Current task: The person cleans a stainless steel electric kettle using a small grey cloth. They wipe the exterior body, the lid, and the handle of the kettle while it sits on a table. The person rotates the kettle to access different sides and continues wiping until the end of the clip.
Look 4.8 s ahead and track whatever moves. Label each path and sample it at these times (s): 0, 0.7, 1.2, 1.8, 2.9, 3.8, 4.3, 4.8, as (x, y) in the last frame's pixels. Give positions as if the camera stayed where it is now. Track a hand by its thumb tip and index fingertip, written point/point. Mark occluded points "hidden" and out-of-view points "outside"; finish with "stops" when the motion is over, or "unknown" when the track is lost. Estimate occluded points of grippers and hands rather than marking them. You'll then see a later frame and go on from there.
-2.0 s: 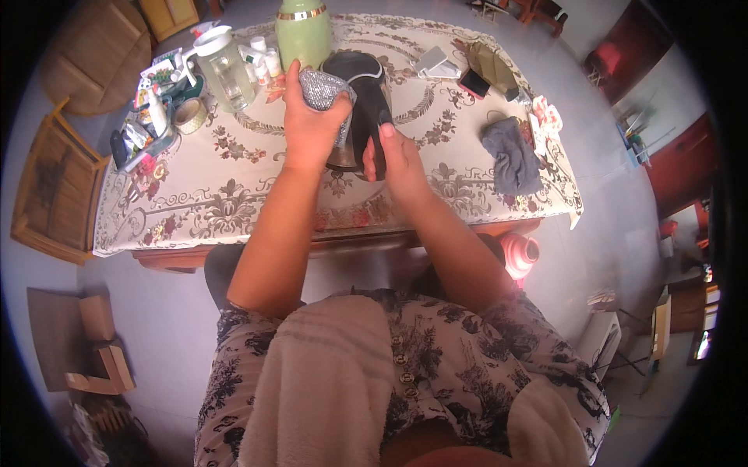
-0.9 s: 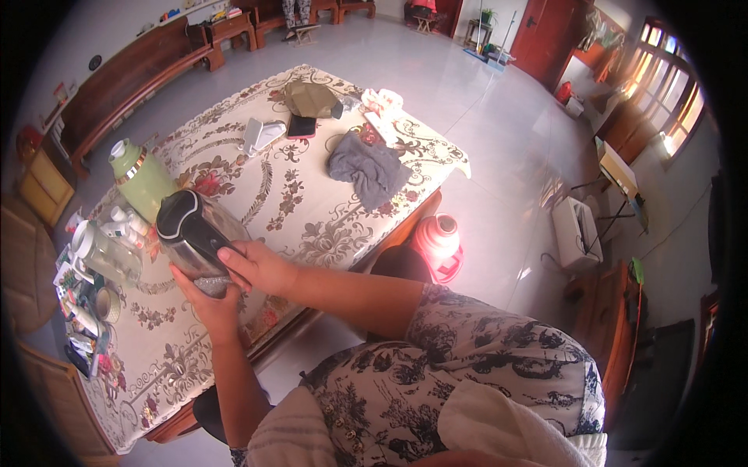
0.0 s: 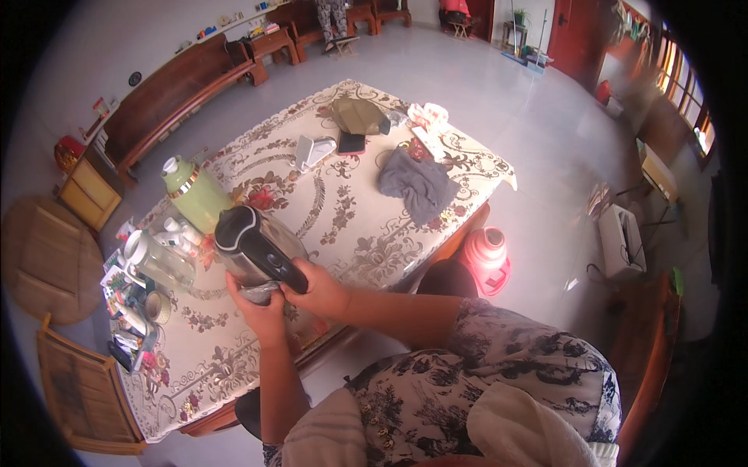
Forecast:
small silvery grey scrubbing cloth: (259, 292) (251, 287) (259, 291) (268, 291) (272, 290) stops
left hand: (273, 286)/(227, 272) (257, 280)/(214, 253) (276, 287)/(221, 262) (288, 285)/(226, 270) (291, 283)/(232, 270) stops

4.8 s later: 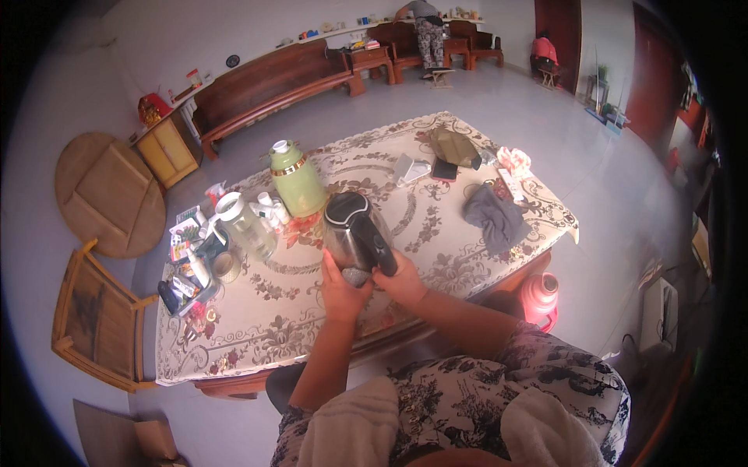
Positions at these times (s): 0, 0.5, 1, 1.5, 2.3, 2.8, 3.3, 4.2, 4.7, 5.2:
right hand: (373, 271)/(373, 259) (373, 270)/(373, 255) (373, 272)/(372, 258) (372, 271)/(373, 256) (372, 273)/(370, 258) (373, 273)/(370, 255) (378, 276)/(386, 254) (406, 283)/(409, 278) (411, 285)/(408, 278) (373, 272)/(383, 252)

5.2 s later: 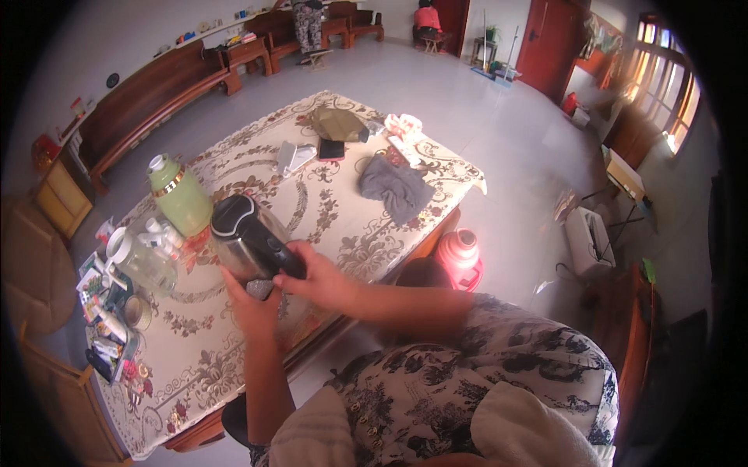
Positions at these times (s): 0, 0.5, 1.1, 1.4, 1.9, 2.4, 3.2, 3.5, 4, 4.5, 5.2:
small silvery grey scrubbing cloth: (261, 288) (261, 294) (267, 297) (266, 296) (265, 296) (260, 273) (266, 291) (264, 292) (261, 259) (271, 282) (248, 236)
left hand: (274, 285)/(220, 267) (279, 288)/(220, 270) (275, 294)/(214, 271) (274, 293)/(216, 269) (274, 293)/(216, 269) (262, 271)/(205, 254) (277, 288)/(215, 269) (272, 289)/(216, 266) (261, 244)/(198, 232) (276, 279)/(212, 255) (256, 227)/(187, 217)
right hand: (280, 279)/(284, 254) (277, 274)/(281, 262) (288, 264)/(283, 251) (284, 259)/(287, 252) (280, 258)/(286, 251) (283, 260)/(284, 251) (281, 261)/(279, 249) (282, 250)/(279, 239) (286, 254)/(278, 239) (290, 238)/(289, 225) (284, 220)/(289, 200)

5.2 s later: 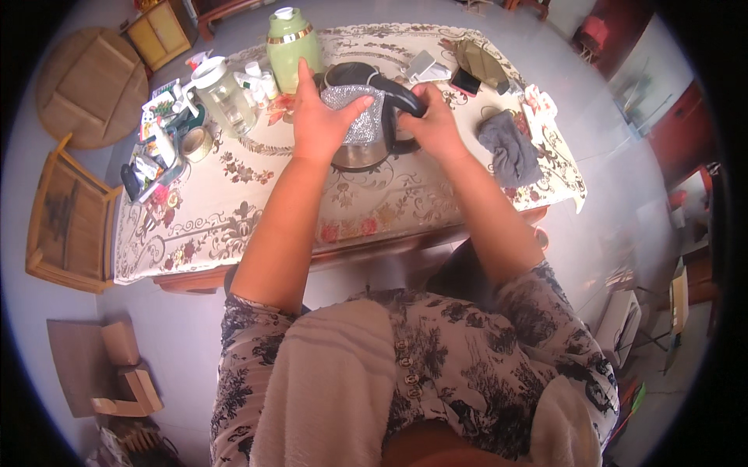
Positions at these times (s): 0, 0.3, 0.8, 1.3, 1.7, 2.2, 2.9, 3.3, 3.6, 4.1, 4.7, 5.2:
small silvery grey scrubbing cloth: (354, 112) (322, 111) (355, 124) (362, 111) (357, 120) (331, 123) (313, 91) (325, 117) (336, 118) (318, 104) (311, 122) (301, 120)
left hand: (366, 108)/(299, 68) (330, 93)/(282, 76) (373, 116)/(311, 83) (374, 98)/(309, 82) (360, 102)/(319, 85) (340, 106)/(326, 78) (317, 75)/(304, 68) (331, 99)/(306, 85) (339, 101)/(314, 82) (321, 84)/(324, 80) (314, 103)/(304, 87) (302, 91)/(312, 87)
right hand: (396, 117)/(411, 101) (400, 115)/(402, 96) (400, 115)/(402, 100) (396, 112)/(399, 97) (397, 114)/(399, 101) (400, 117)/(398, 102) (403, 112)/(401, 97) (403, 111)/(401, 97) (406, 111)/(403, 99) (404, 109)/(405, 99) (392, 108)/(395, 98) (389, 108)/(387, 85)

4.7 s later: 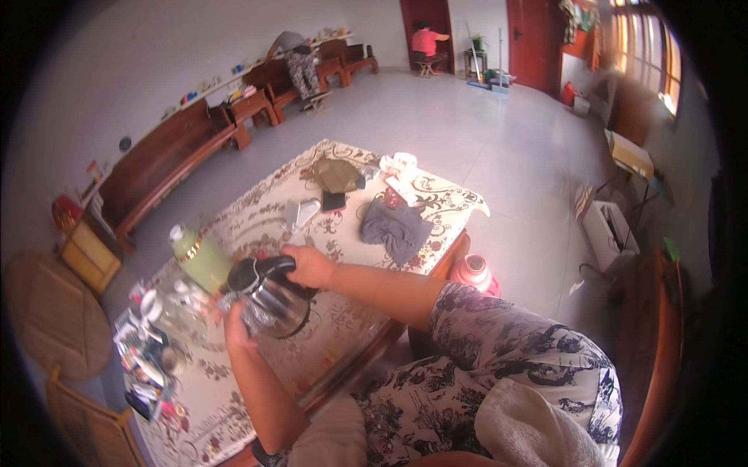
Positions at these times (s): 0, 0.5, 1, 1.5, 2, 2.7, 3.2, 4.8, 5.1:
small silvery grey scrubbing cloth: (244, 312) (238, 313) (243, 304) (245, 306) (248, 311) (242, 304) (253, 310) (262, 303) (263, 298)
left hand: (237, 299)/(225, 288) (225, 293)/(230, 285) (236, 289)/(239, 283) (238, 292)/(238, 283) (243, 297)/(238, 286) (232, 289)/(235, 281) (252, 297)/(230, 285) (259, 288)/(229, 285) (262, 288)/(228, 285)

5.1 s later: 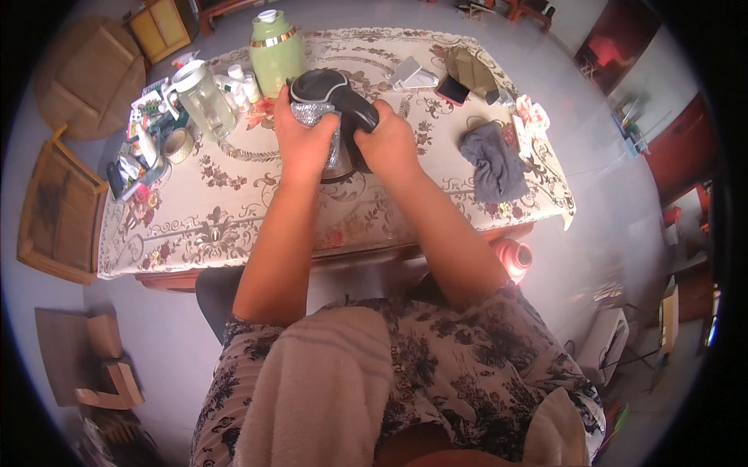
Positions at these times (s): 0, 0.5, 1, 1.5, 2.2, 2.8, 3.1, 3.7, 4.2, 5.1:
small silvery grey scrubbing cloth: (318, 125) (312, 121) (285, 118) (289, 115) (287, 112) (308, 134) (310, 128) (277, 185) (267, 161) (319, 116)
left hand: (326, 113)/(288, 89) (325, 104)/(289, 90) (304, 97)/(279, 76) (306, 100)/(282, 71) (301, 95)/(278, 69) (319, 117)/(288, 81) (321, 110)/(293, 75) (260, 159)/(277, 158) (249, 134)/(259, 137) (339, 141)/(328, 107)
right hand: (362, 131)/(370, 113) (361, 130)/(370, 114) (346, 137)/(354, 118) (349, 136)/(358, 119) (341, 138)/(351, 119) (352, 138)/(362, 123) (362, 132)/(373, 112) (362, 130)/(364, 102) (372, 126)/(382, 110) (367, 132)/(376, 118)

